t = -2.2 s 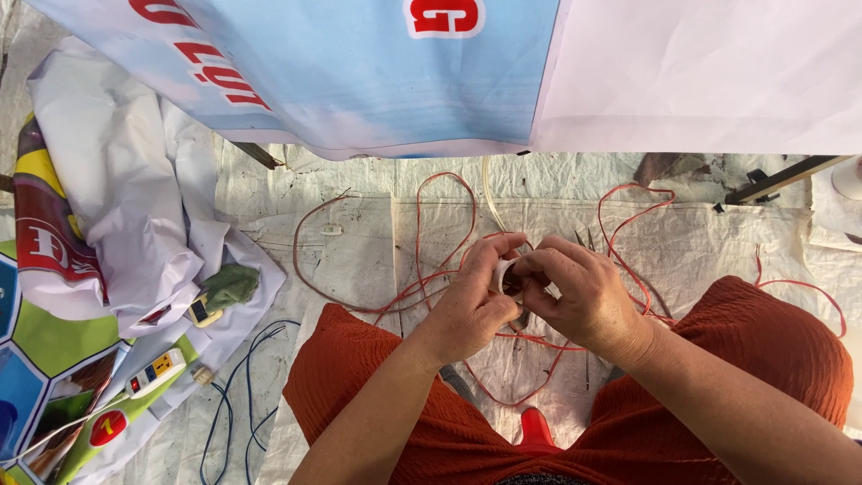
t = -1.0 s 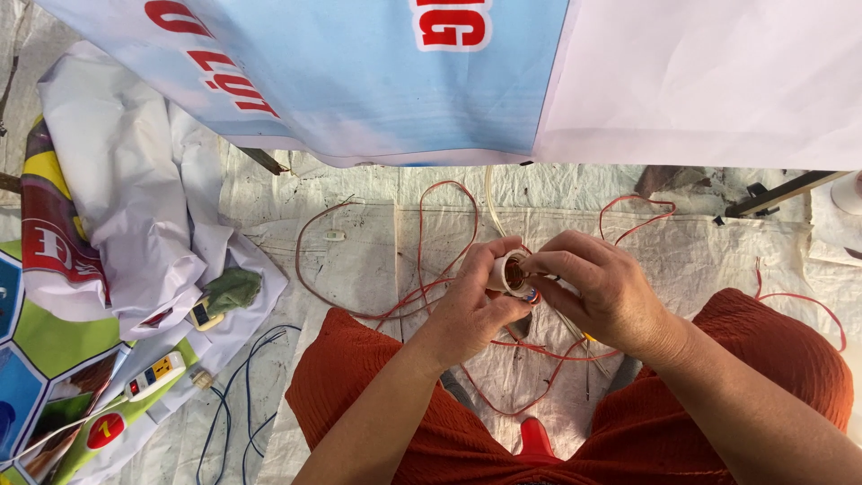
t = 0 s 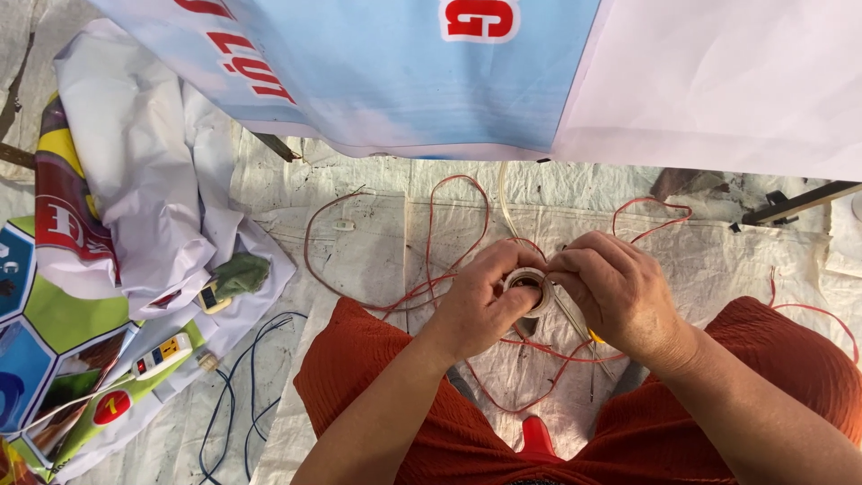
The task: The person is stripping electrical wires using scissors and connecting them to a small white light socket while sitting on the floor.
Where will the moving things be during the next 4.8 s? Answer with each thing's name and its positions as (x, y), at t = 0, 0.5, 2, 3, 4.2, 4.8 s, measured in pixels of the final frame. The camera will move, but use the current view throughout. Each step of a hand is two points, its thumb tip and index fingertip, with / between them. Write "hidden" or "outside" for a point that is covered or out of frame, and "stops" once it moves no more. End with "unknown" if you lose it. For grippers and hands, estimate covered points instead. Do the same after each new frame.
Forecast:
small white light socket: (524, 290) (516, 278) (515, 272) (518, 267) (515, 260) (543, 249)
left hand: (534, 293)/(546, 271) (520, 282)/(528, 265) (522, 277)/(529, 257) (524, 271)/(530, 247) (517, 268)/(513, 238) (562, 273)/(553, 231)
right hand: (557, 270)/(557, 266) (547, 273)/(555, 274) (549, 263)/(548, 261) (527, 271)/(538, 254) (539, 246)/(539, 250) (561, 228)/(563, 226)

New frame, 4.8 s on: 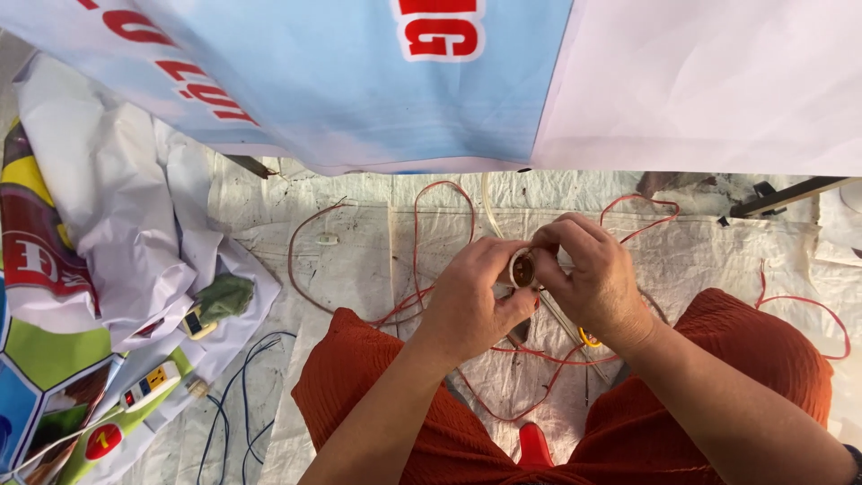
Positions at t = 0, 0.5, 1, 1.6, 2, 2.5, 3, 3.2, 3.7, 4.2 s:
small white light socket: (521, 268) (523, 250) (528, 252) (533, 252) (533, 253) (529, 250) stops
left hand: (541, 293)/(531, 250) (539, 273)/(529, 229) (528, 270)/(534, 215) (534, 275)/(542, 218) (537, 277)/(542, 222) (534, 274)/(533, 222) (526, 276)/(529, 221) (527, 276)/(530, 221) (520, 273)/(519, 215) (518, 275)/(521, 217)

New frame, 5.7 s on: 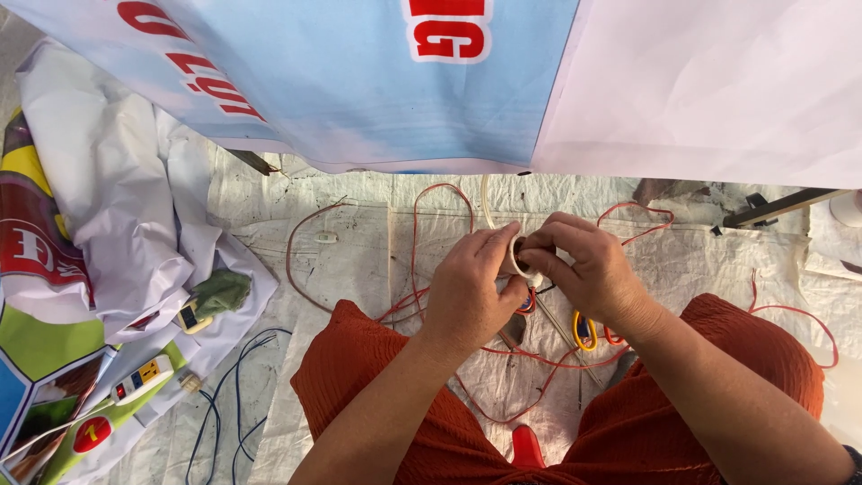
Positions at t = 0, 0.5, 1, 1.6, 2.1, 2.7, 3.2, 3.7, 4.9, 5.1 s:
left hand: (514, 280)/(517, 225) (510, 272)/(508, 218) (510, 263)/(511, 220) (513, 263)/(519, 223) (511, 259)/(517, 221) (512, 257)/(519, 220) (507, 259)/(516, 219) (511, 260)/(519, 219) (511, 257)/(518, 219) (514, 252)/(521, 220)
right hand: (520, 253)/(525, 252) (526, 254)/(529, 239) (522, 249)/(536, 236) (528, 244)/(541, 240) (527, 243)/(545, 235) (532, 244)/(539, 240) (527, 251)/(534, 239) (539, 249)/(533, 237) (533, 252)/(538, 237) (531, 259)/(535, 243)

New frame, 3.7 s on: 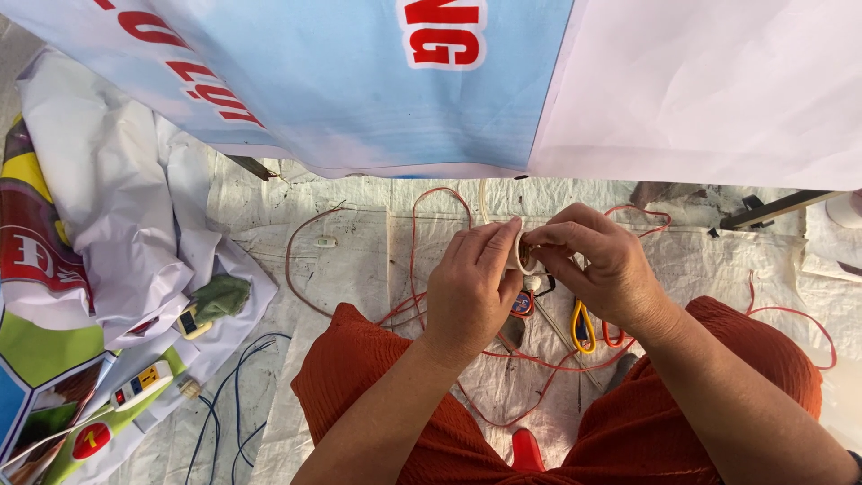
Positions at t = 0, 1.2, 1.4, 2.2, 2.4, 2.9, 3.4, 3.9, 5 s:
small white light socket: (520, 252) (520, 250) (522, 250) (516, 242) (508, 238) (515, 253) (512, 256) stops
left hand: (508, 261)/(515, 220) (508, 257)/(514, 220) (511, 253)/(517, 220) (533, 257)/(515, 215) (535, 266)/(514, 216) (542, 282)/(525, 225) (537, 283)/(524, 227) (542, 285)/(525, 230) (541, 291)/(529, 231)
right hand: (535, 250)/(530, 238) (529, 253)/(534, 237) (528, 260)/(532, 243) (535, 252)/(547, 206) (547, 240)/(523, 211) (528, 269)/(511, 244) (526, 271)/(513, 254) (522, 277)/(517, 262) (524, 291)/(531, 277)

